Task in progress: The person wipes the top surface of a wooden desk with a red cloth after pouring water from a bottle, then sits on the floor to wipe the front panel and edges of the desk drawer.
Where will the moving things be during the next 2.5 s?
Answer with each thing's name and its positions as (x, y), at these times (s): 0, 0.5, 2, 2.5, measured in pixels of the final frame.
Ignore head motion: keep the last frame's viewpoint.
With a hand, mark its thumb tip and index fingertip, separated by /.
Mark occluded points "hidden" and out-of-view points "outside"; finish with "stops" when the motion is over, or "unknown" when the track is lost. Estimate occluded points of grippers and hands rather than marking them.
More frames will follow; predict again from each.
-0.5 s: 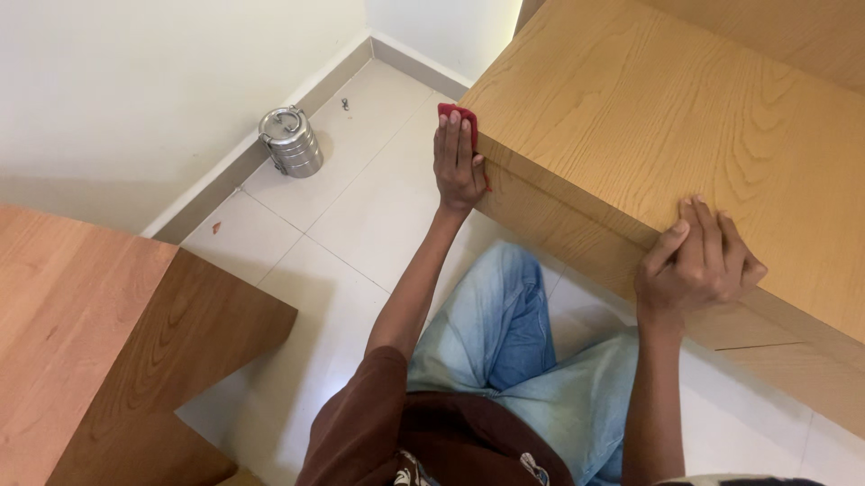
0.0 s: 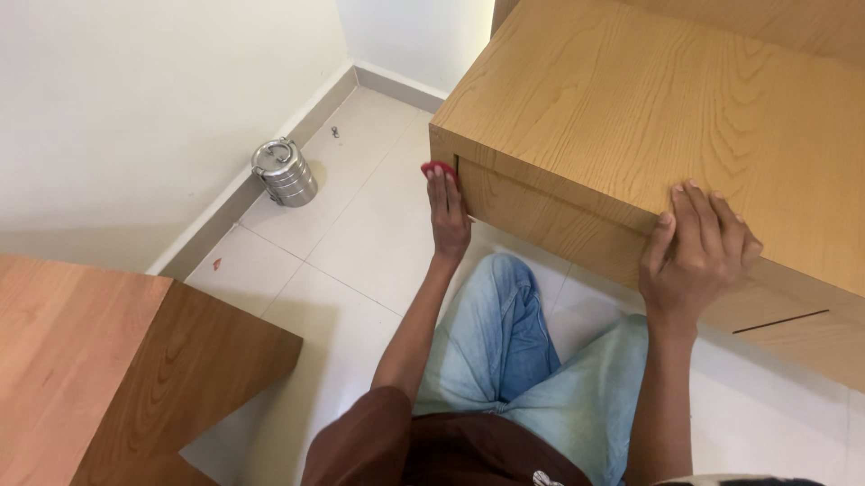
red cloth: (439, 171) (459, 188) (781, 308) (747, 299)
left hand: (453, 195)/(447, 170) (521, 210)/(477, 179) (752, 337)/(798, 323) (712, 341)/(765, 326)
right hand: (675, 218)/(676, 199) (649, 244)/(676, 215) (699, 332)/(764, 325) (692, 323)/(756, 314)

